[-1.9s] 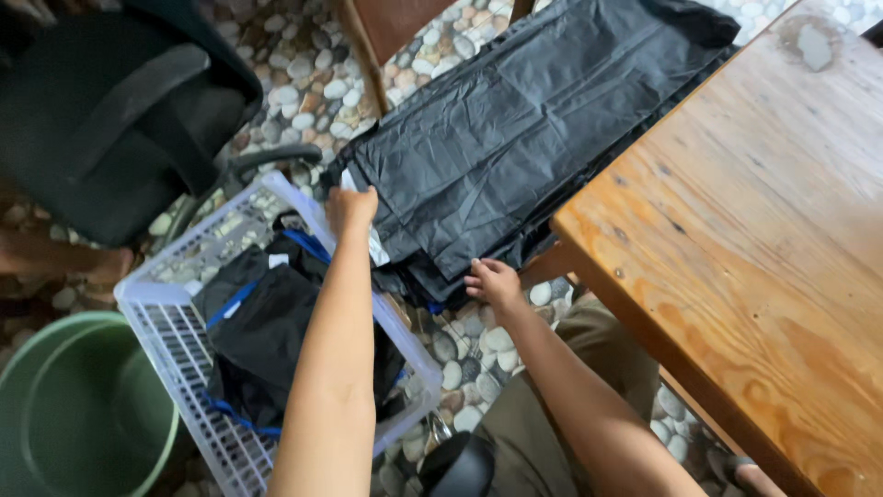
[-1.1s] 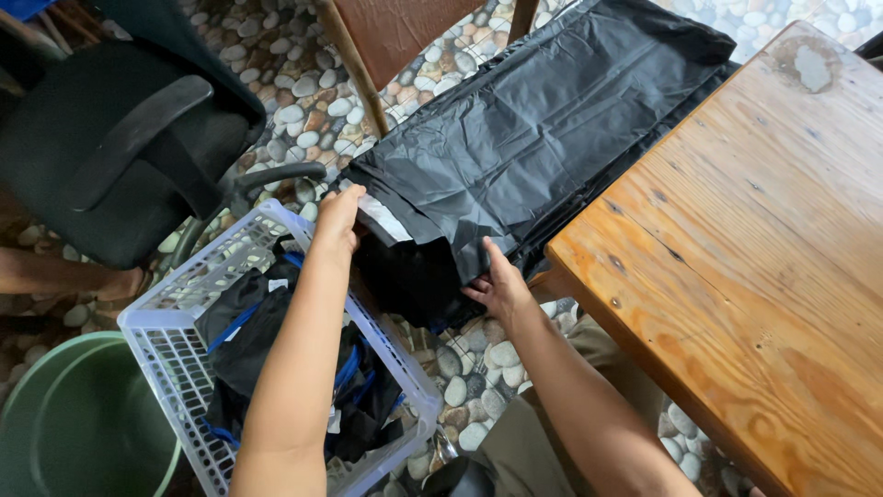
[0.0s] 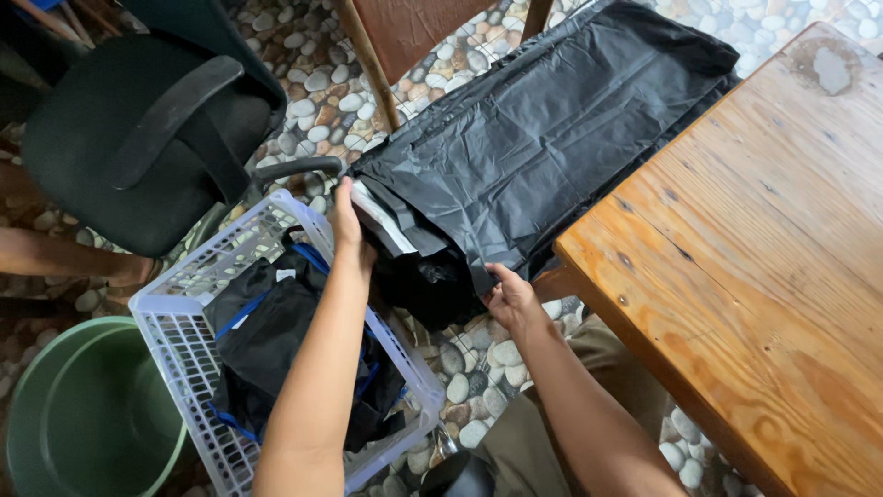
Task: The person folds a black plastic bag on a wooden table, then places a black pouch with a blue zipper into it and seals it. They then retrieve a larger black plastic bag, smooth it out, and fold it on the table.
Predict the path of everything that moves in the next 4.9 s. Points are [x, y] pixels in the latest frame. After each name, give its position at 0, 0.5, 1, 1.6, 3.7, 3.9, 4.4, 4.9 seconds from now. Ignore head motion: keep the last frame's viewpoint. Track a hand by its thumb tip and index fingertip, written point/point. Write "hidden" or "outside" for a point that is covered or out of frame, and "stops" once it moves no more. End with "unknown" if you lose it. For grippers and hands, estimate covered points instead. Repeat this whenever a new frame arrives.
black plastic bag with silver strip: [535, 138] [534, 140] [538, 139] [530, 142] [686, 277] [827, 309] outside outside
left hand: [357, 167]/[368, 180] [394, 194]/[379, 204] [389, 152]/[390, 183] [315, 222]/[382, 221] [431, 180]/[413, 127] [643, 187]/[581, 148] outside [880, 281]/[863, 195]
right hand: [480, 263]/[491, 269] [482, 275]/[499, 282] [489, 266]/[486, 272] [482, 253]/[486, 255] outside outside outside outside

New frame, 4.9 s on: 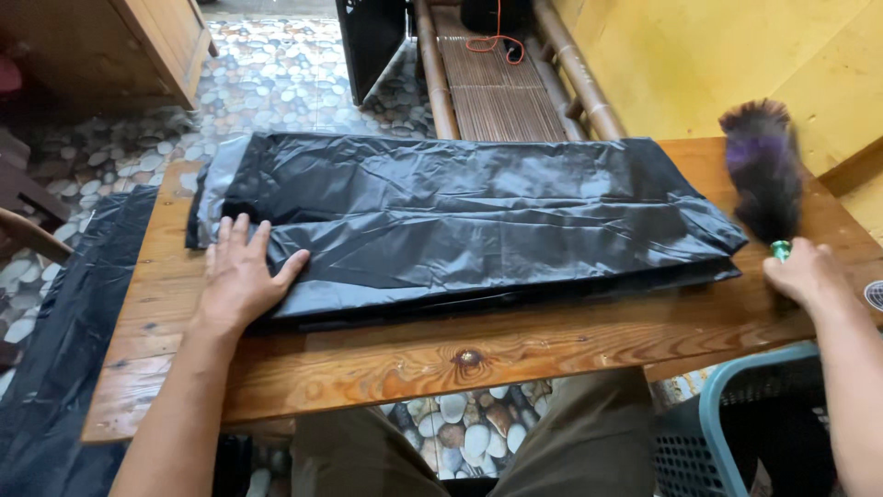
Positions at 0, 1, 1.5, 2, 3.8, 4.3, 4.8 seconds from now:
black plastic bag with silver strip: [462, 221] [462, 221] [462, 221] [462, 221] [445, 56] [492, 256] [492, 256]
feather duster with green handle: [766, 186] [485, 211] [721, 176] [798, 190] [774, 201] [746, 192] [714, 181]
left hand: [305, 257]/[268, 224] [316, 258]/[281, 230] [316, 262]/[286, 216] [280, 215]/[214, 204] [185, 144]/[97, 91] [175, 257]/[194, 216] [322, 301]/[291, 256]
right hand: [777, 254]/[793, 262] [559, 321]/[539, 270] [734, 286]/[740, 238] [828, 267]/[831, 247] [778, 110]/[778, 93] unknown

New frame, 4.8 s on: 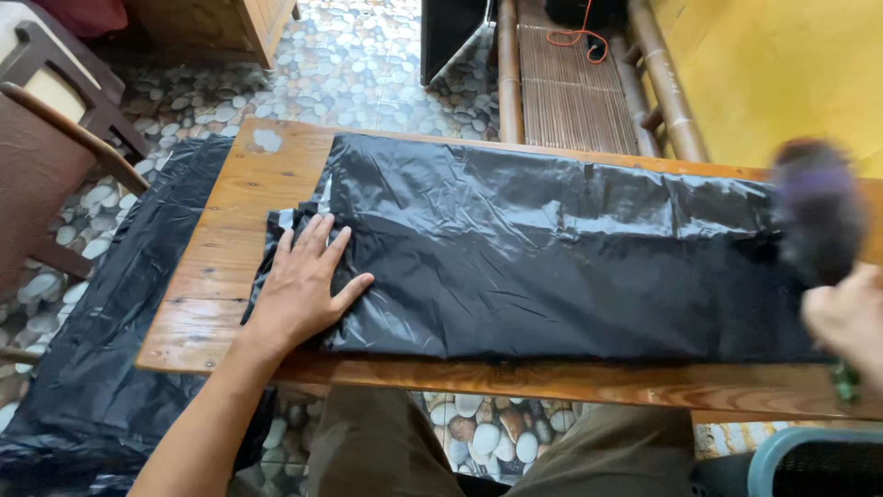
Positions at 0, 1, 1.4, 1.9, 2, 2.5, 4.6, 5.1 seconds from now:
black plastic bag with silver strip: [545, 255] [545, 255] [545, 255] [545, 255] [545, 255] [563, 264] [544, 82] [549, 260]
feather duster with green handle: [821, 228] [713, 245] [623, 239] outside outside outside stops
left hand: [369, 280]/[347, 229] [354, 262]/[347, 223] [354, 265]/[348, 226] [354, 215]/[302, 186] [358, 196]/[302, 176] [367, 192]/[310, 181] [281, 107]/[238, 53] [305, 266]/[342, 255]
right hand: [798, 296]/[834, 272] [716, 381]/[716, 320] [699, 353]/[672, 290] outside outside [869, 258]/outside unknown

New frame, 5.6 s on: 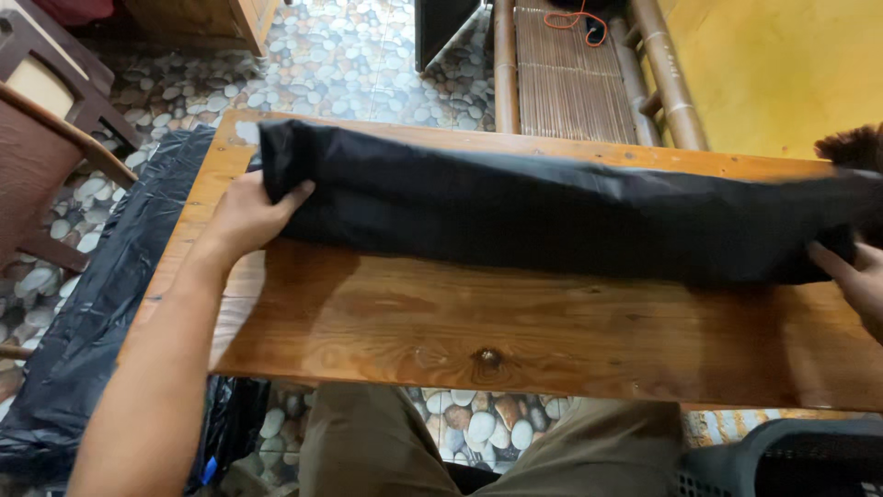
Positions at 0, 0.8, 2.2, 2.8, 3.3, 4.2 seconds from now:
black plastic bag with silver strip: [552, 214] [553, 213] [534, 200] [517, 208] stops
left hand: [308, 190]/[288, 203] [333, 189]/[296, 187] [405, 166]/[379, 145] [632, 192]/[606, 156] [613, 188]/[592, 162] [475, 177]/[457, 147]
right hand: [811, 244]/[814, 236] [571, 215]/[574, 177] [680, 192]/[697, 182] [679, 195]/[697, 181] [689, 192]/[699, 180] [708, 197]/[718, 179]

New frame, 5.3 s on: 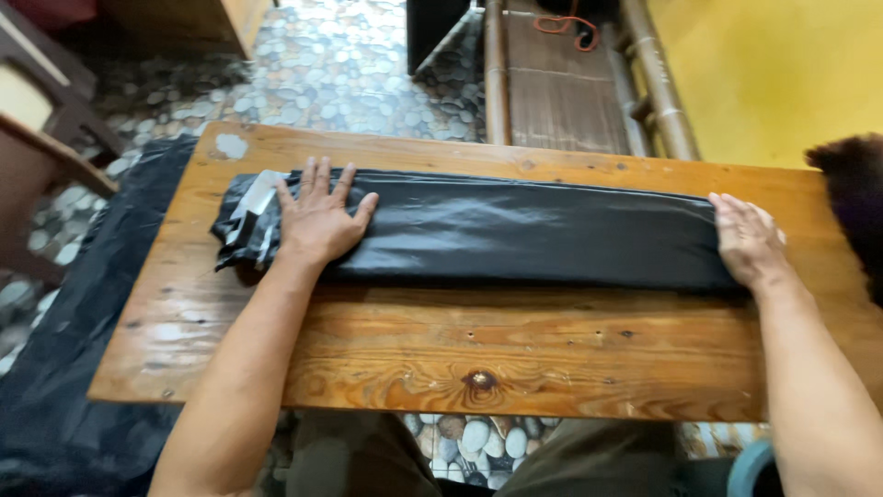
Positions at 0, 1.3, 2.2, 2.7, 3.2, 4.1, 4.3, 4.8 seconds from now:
left hand: [375, 197]/[350, 165] [381, 197]/[354, 172] [587, 246]/[567, 197] [584, 231]/[556, 188] [582, 231]/[552, 187] [581, 231]/[552, 187] [567, 217]/[544, 183] [410, 203]/[387, 171]
right hand: [721, 215]/[712, 196] [607, 225]/[622, 196] [651, 220]/[656, 196] [685, 221]/[699, 197] [689, 219]/[698, 196] [600, 212]/[601, 185] [573, 220]/[575, 193] [574, 221]/[574, 194]

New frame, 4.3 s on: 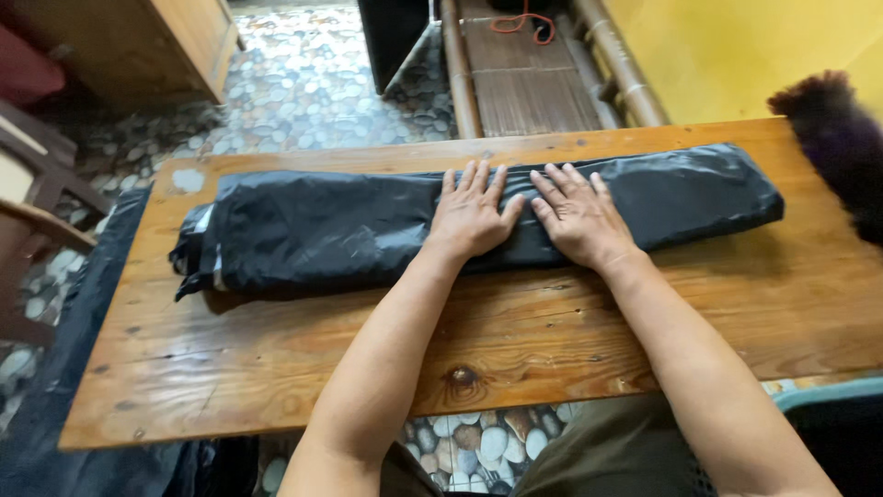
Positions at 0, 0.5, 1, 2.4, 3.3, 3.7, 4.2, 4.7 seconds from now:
black plastic bag with silver strip: [476, 221] [476, 221] [476, 221] [476, 221] [476, 221] [468, 226] [490, 225] [502, 223]
left hand: [524, 202]/[501, 172] [365, 210]/[342, 183] [332, 209]/[310, 186] [335, 210]/[313, 185] [197, 161]/[217, 155] [210, 254]/[169, 276] [245, 243]/[229, 257] [280, 252]/[244, 234]

